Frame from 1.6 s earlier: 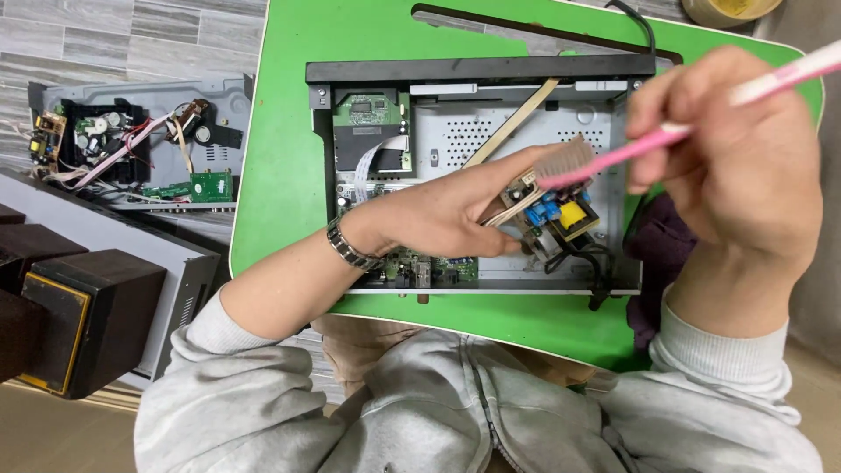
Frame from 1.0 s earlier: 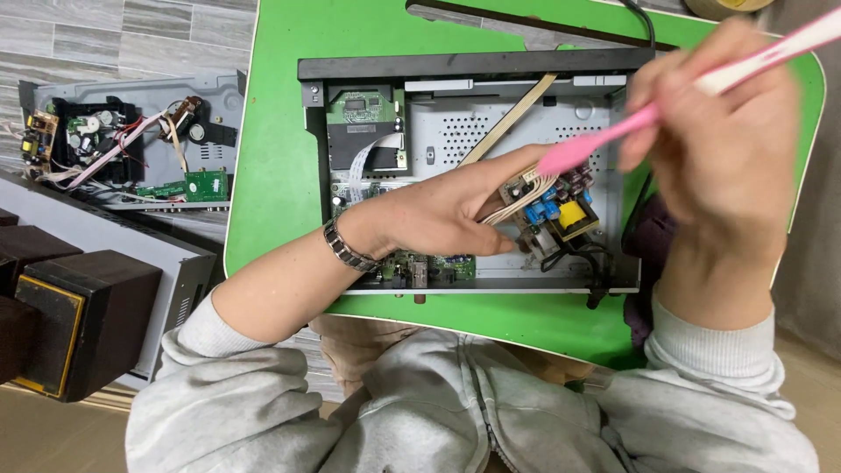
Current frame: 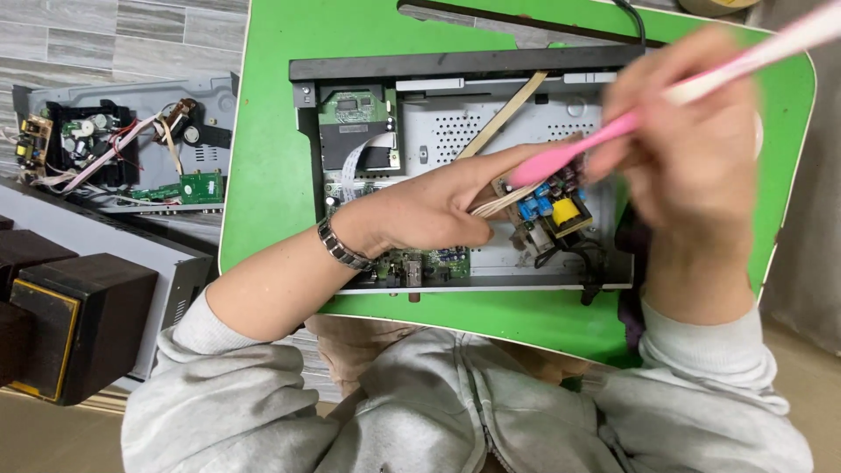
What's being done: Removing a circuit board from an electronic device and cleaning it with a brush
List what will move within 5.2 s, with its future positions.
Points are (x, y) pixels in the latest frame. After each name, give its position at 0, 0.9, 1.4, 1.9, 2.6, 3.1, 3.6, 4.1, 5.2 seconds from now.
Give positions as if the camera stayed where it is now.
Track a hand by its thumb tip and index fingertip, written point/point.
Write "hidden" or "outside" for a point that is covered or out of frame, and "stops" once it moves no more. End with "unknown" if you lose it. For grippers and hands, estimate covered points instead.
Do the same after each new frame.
pink and white toothbrush: (683, 95) (727, 61) (646, 100) (693, 62) (699, 69) (651, 94) (631, 289) (507, 250) (528, 269)
tan power supply circuit board: (549, 208) (541, 194) (540, 190) (528, 176) (533, 168) (528, 168) (518, 161) stops
left hand: (494, 237)/(564, 145) (498, 217)/(550, 129) (472, 207)/(536, 125) (472, 199)/(530, 111) (456, 196)/(512, 106) (448, 194)/(516, 98) (447, 192)/(506, 90) (447, 185)/(511, 87) (442, 167)/(500, 69)
right hand: (641, 82)/(655, 84) (706, 36)/(700, 34) (624, 95)/(622, 75) (679, 48)/(670, 40) (675, 66)/(671, 52) (630, 88)/(648, 71) (570, 268)/(575, 262) (466, 262)/(496, 235) (512, 304)/(507, 249)

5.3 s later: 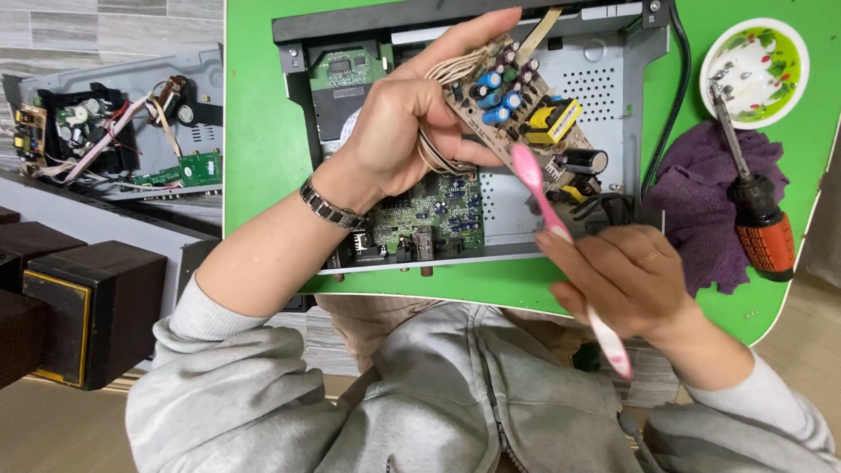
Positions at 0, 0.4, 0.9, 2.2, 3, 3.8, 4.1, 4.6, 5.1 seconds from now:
pink and white toothbrush: (569, 255) (550, 247) (578, 290) (727, 87) (711, 56) (711, 53) (711, 52) (727, 42) (715, 74)
tan power supply circuit board: (532, 118) (537, 126) (541, 128) (550, 135) (548, 148) (542, 150) (555, 148) (558, 150) (551, 137)
left hand: (445, 130)/(510, 20) (451, 138)/(518, 38) (455, 146)/(529, 29) (443, 169)/(544, 32) (457, 182)/(547, 60) (466, 182)/(552, 51) (447, 193)/(557, 59) (449, 189)/(547, 84) (456, 174)/(541, 66)
right hand: (560, 288)/(543, 237) (540, 285)/(526, 235) (566, 289)/(537, 251) (745, 77)/(734, 86) outside/(785, 15) unknown

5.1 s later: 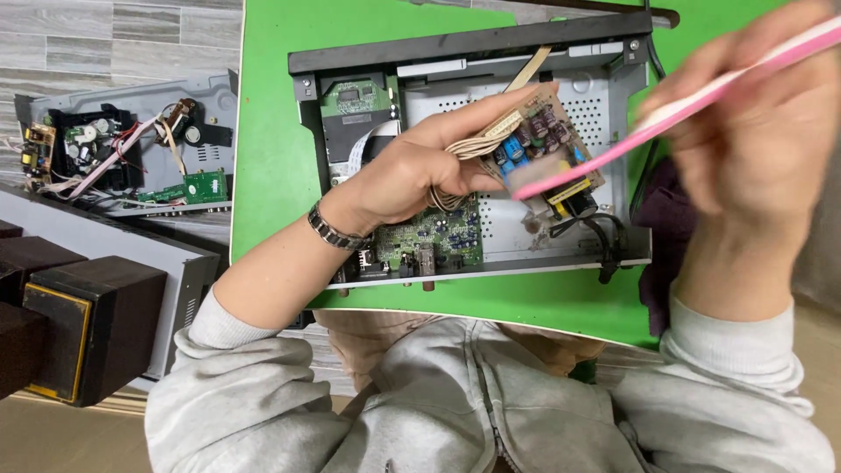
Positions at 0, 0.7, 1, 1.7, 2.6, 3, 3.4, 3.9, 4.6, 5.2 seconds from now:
pink and white toothbrush: (690, 105) (693, 75) (644, 103) (653, 131) (678, 96) (660, 109) (765, 128) (665, 139) (658, 181) (695, 114)
tan power supply circuit board: (545, 158) (542, 147) (545, 148) (546, 148) (544, 137) (540, 137) (550, 128) (554, 113) (549, 185) (570, 102)
left hand: (458, 190)/(536, 95) (454, 175)/(513, 81) (454, 180)/(519, 86) (455, 181)/(524, 89) (447, 161)/(506, 70) (444, 160)/(500, 68) (450, 160)/(501, 57) (477, 150)/(530, 40) (654, 185)/(624, 114) (525, 144)/(528, 118)
right hand: (754, 66)/(746, 56) (764, 24)/(738, 37) (692, 52)/(685, 57) (718, 51)/(691, 81) (737, 38)/(716, 59) (677, 57)/(657, 84) (688, 140)/(678, 146) (610, 142)/(601, 137) (671, 161)/(620, 139) (631, 117)/(618, 108)

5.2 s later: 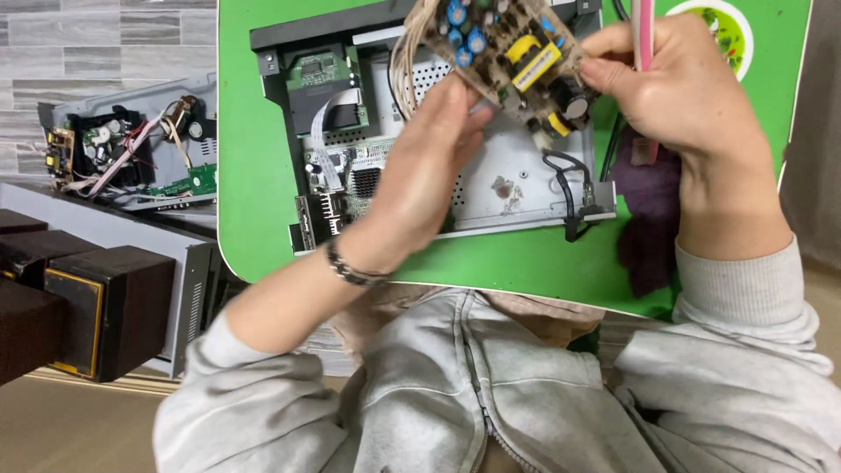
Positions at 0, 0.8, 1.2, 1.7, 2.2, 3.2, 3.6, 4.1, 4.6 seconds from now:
pink and white toothbrush: (644, 59) (708, 71) (627, 52) (646, 38) (615, 63) (637, 69) (637, 60) (668, 179) (625, 227)
tan power supply circuit board: (513, 55) (486, 98) (490, 102) (493, 107) (497, 109) (494, 113) (492, 111) (485, 110) (487, 107)
left hand: (456, 94)/(473, 75) (455, 136)/(461, 162) (456, 138)/(474, 158) (459, 141)/(469, 164) (461, 139)/(471, 164) (461, 142)/(469, 163) (460, 140)/(470, 156) (452, 137)/(469, 143) (454, 132)/(469, 137)
right hand: (582, 69)/(568, 61) outside/(753, 51) (658, 11)/(651, 32) outside/(668, 8) (655, 24)/(640, 30) (682, 16)/(661, 46) (697, 13)/(674, 32) (626, 165)/(658, 151) (602, 228)/(612, 212)

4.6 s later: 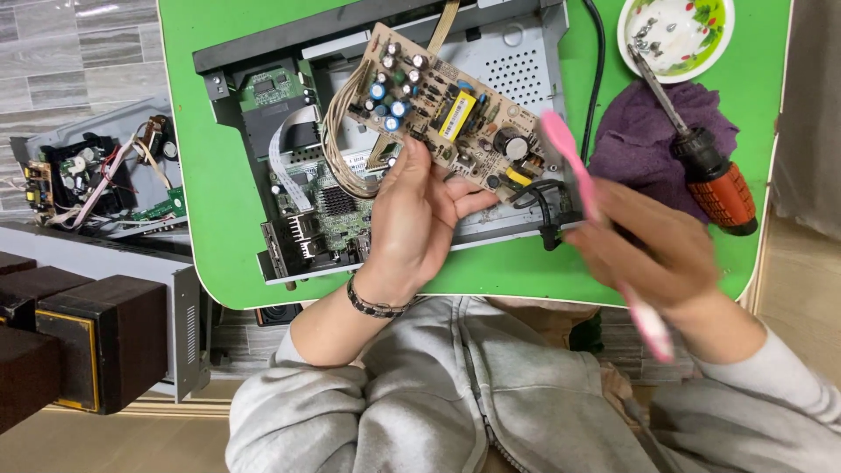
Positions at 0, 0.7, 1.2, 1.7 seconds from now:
pink and white toothbrush: (605, 230) (618, 301) (550, 285) (526, 269)
left hand: (417, 142)/(434, 145) (417, 142)/(451, 126) (419, 138)/(434, 163) (417, 140)/(428, 166)
right hand: (582, 231)/(589, 216) (598, 328)/(587, 290) (526, 295)/(529, 280) (497, 298)/(506, 278)

